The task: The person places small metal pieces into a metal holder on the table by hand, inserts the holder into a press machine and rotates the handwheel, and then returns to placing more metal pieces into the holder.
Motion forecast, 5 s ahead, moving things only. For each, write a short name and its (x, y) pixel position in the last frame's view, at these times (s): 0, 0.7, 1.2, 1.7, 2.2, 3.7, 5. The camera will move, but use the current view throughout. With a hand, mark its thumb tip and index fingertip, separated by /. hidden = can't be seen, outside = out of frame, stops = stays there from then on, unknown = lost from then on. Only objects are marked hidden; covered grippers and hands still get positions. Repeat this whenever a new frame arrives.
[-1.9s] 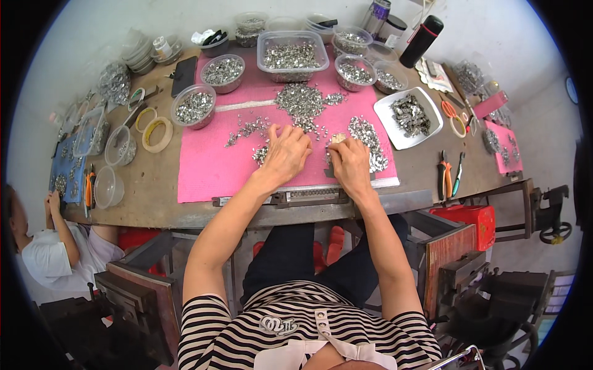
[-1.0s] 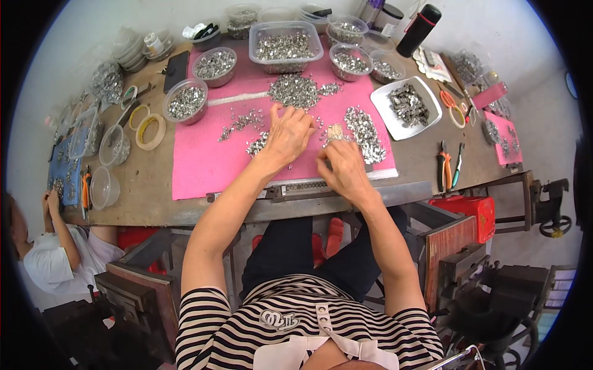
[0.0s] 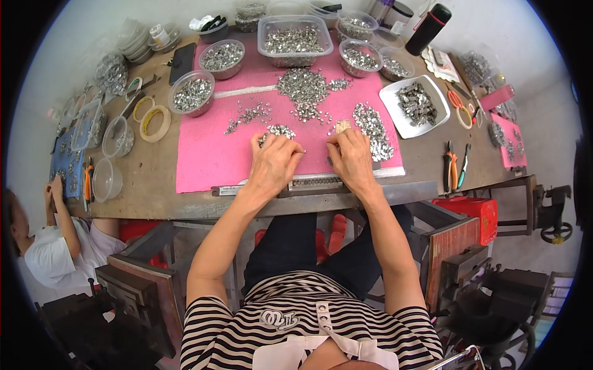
left hand: (300, 155)/(299, 152) (304, 151)/(302, 148) (309, 165)/(308, 162) (307, 163)/(307, 160) (311, 165)/(310, 161) (322, 180)/(320, 176) (316, 183)/(319, 176)
right hand: (329, 147)/(332, 144) (318, 184)/(318, 179) (329, 130)/(332, 128) (330, 129)/(332, 127) (328, 179)/(329, 176) (340, 164)/(341, 158) (334, 129)/(337, 127)

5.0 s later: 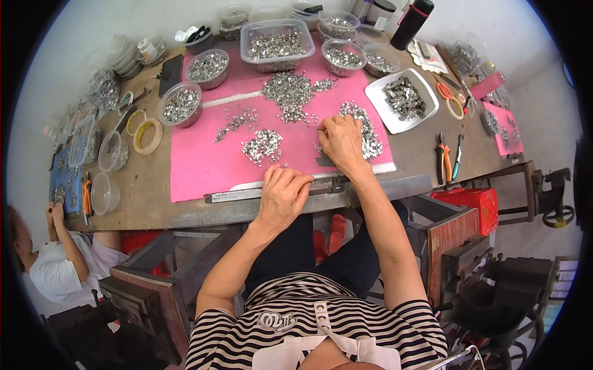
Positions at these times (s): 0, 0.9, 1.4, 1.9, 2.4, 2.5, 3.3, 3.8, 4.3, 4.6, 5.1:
long hinged metal holder: (317, 187) (317, 187) (317, 187) (317, 187) (317, 187) (317, 187) (291, 190) (312, 189) (336, 187) (328, 195) (278, 198)
left hand: (306, 185)/(309, 178) (308, 186)/(309, 180) (309, 188)/(309, 181) (309, 185)/(311, 176) (319, 185)/(319, 179) (315, 183)/(316, 176) (230, 206)/(223, 190) (236, 214)/(235, 199) (308, 193)/(313, 174) (310, 201)/(312, 189) (276, 163)/(275, 158)
right hand: (322, 131)/(324, 129) (329, 182)/(329, 179) (325, 183)/(327, 179) (319, 124)/(324, 124) (333, 176)/(333, 175) (332, 178)/(332, 177) (322, 183)/(325, 176) (326, 183)/(327, 176) (345, 190)/(346, 178) (342, 207)/(339, 198) (287, 165)/(290, 161)

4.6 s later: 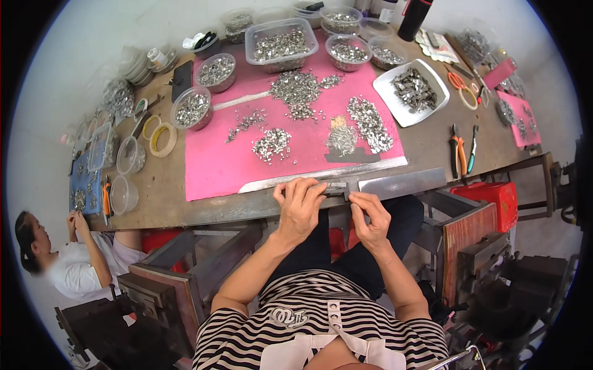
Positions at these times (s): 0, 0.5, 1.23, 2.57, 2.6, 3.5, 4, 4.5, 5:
long hinged metal holder: (331, 190) (282, 193) stops
left hand: (322, 197)/(323, 184) (288, 159)/(286, 155) (285, 169)/(283, 167) (292, 192)/(290, 187) (292, 191)/(291, 185) (303, 157)/(299, 153) (304, 156)/(303, 150) (305, 175)/(306, 173) (304, 168)/(302, 163)
right hand: (354, 202)/(350, 194) (299, 162)/(301, 158) (301, 188)/(302, 184) (303, 160)/(305, 156) (303, 160)/(304, 156) (311, 153)/(312, 151) (320, 152)/(322, 150) (321, 158)/(320, 155) (309, 187)/(309, 183)

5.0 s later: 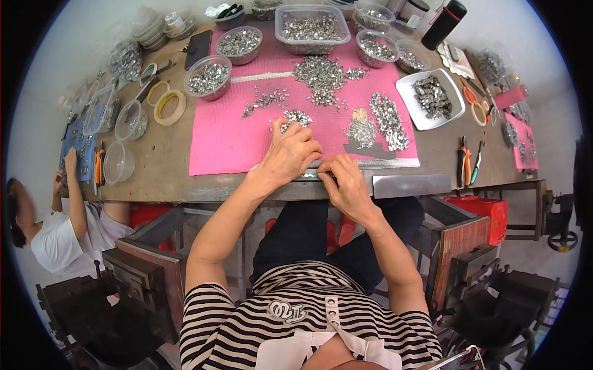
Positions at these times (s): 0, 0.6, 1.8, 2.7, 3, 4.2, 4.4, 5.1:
long hinged metal holder: (310, 175) (310, 175) (328, 173) (328, 175) (319, 175) stops
left hand: (317, 155)/(317, 150) (307, 164)/(307, 160) (310, 177)/(311, 172) (311, 184)/(314, 172) (283, 158)/(282, 141) (293, 119)/(294, 117) (318, 140)/(320, 138) (303, 152)/(308, 147)
right hand: (322, 175)/(323, 171) (322, 179)/(320, 174) (345, 163)/(343, 156) (346, 163)/(343, 157) (339, 146)/(339, 140) (332, 173)/(333, 169) (331, 175)/(332, 171) (317, 146)/(316, 141)

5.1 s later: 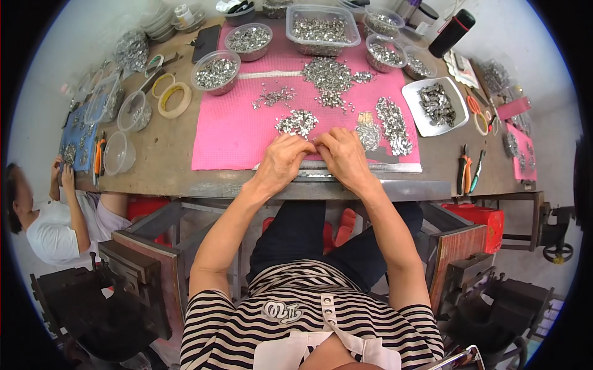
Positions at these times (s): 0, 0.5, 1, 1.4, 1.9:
left hand: (307, 152)/(313, 147) (304, 154)/(304, 149) (306, 156)/(304, 152) (321, 174)/(320, 169) (320, 179)/(322, 172)
right hand: (321, 147)/(321, 142) (328, 145)/(328, 141) (324, 153)/(327, 149) (333, 150)/(334, 149) (335, 175)/(336, 172)

